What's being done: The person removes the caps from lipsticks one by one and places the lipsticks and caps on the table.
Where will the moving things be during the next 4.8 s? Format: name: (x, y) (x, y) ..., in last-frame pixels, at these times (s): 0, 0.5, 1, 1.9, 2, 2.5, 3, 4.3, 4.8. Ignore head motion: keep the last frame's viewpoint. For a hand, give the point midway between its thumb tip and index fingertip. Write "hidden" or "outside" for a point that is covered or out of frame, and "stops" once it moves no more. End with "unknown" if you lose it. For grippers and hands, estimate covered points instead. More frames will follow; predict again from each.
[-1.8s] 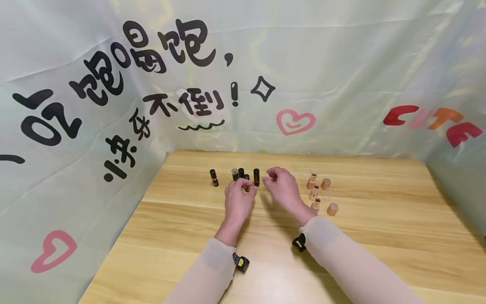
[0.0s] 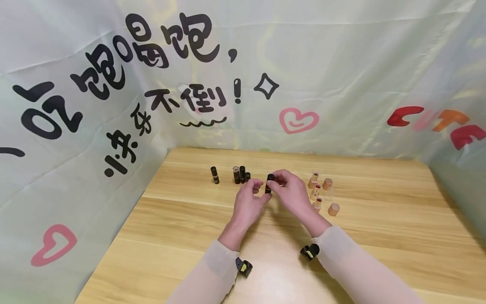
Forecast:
black lipstick with copper tube: (268, 190) (276, 196) (277, 198) (279, 193) stops
black lipstick cap: (270, 180) (278, 186) (280, 190) (284, 183) stops
left hand: (271, 189) (283, 199) (286, 201) (289, 197) (289, 197) (288, 198) stops
right hand: (274, 179) (280, 187) (280, 191) (285, 184) stops

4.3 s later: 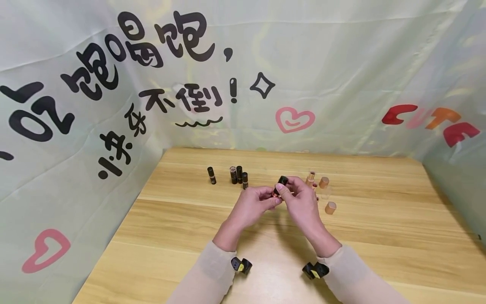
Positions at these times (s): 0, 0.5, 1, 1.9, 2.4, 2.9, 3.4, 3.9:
black lipstick with copper tube: (276, 193) (276, 194) (267, 187) (272, 178) stops
black lipstick cap: (282, 182) (282, 182) (289, 176) (285, 177) (288, 179) stops
left hand: (286, 199) (283, 199) (276, 190) (279, 181) stops
right hand: (283, 184) (282, 183) (291, 174) (288, 175) (293, 175) (295, 176) (295, 180) (295, 180)

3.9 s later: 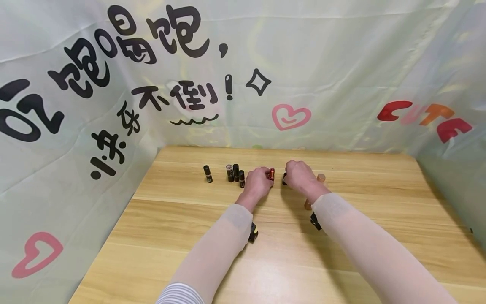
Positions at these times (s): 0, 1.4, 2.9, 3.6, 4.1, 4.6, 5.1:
black lipstick with pink tube: (242, 183) (242, 183) (242, 183) (243, 182) (251, 183) (260, 188) (264, 195)
short black lipstick cap: (241, 175) hidden (241, 174) (243, 173) (252, 174) (262, 180) (269, 180)
left hand: (277, 176) (261, 176) (243, 182) (247, 180) (259, 185) (269, 190) (275, 194)
right hand: (292, 178) (282, 165) (245, 173) (246, 174) (254, 175) (261, 183) (269, 183)

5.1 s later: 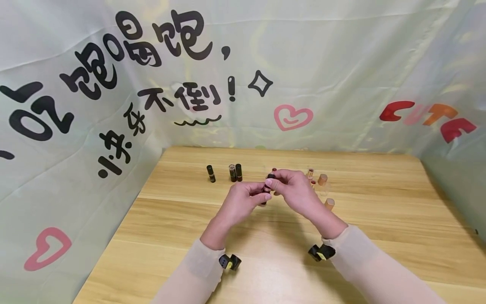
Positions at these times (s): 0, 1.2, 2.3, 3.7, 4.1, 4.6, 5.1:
black lipstick with pink tube: (266, 193) (269, 193) (267, 195) (272, 185) stops
short black lipstick cap: (270, 179) (274, 176) (279, 173) (288, 182) (287, 189) stops
right hand: (271, 182) (273, 179) (278, 174) (293, 185) (295, 189) stops

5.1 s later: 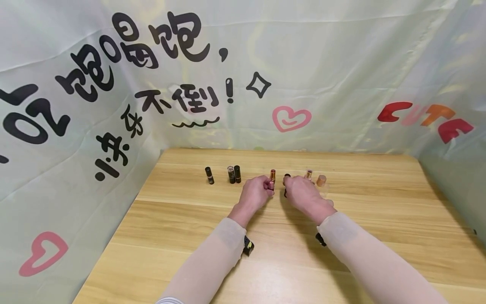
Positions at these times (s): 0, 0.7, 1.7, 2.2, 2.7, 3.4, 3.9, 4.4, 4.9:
left hand: (278, 191) (277, 190) (264, 189) (239, 185) (233, 181) (235, 180) (236, 180) (238, 181) (250, 186)
right hand: (295, 191) (295, 191) (291, 180) (267, 174) (250, 173) (241, 168) (239, 169) (239, 171) (245, 172)

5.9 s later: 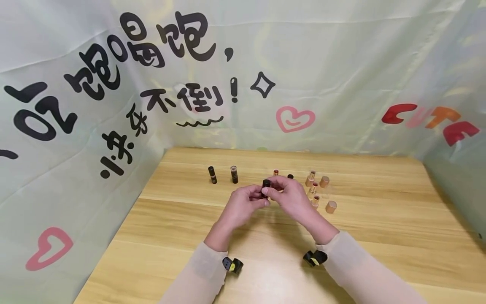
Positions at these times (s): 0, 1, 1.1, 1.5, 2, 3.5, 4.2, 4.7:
black lipstick with copper tube: (264, 194) (269, 195) (269, 195) (270, 192) (270, 193) (265, 190) (272, 196) (273, 199)
black lipstick cap: (267, 185) (272, 185) (272, 185) (273, 182) (274, 182) (297, 175) (293, 195) (293, 202)
left hand: (274, 198) (279, 198) (279, 198) (279, 196) (280, 197) (273, 192) (280, 201) (282, 204)
right hand: (267, 187) (272, 187) (272, 187) (274, 185) (274, 186) (300, 174) (297, 195) (299, 202)

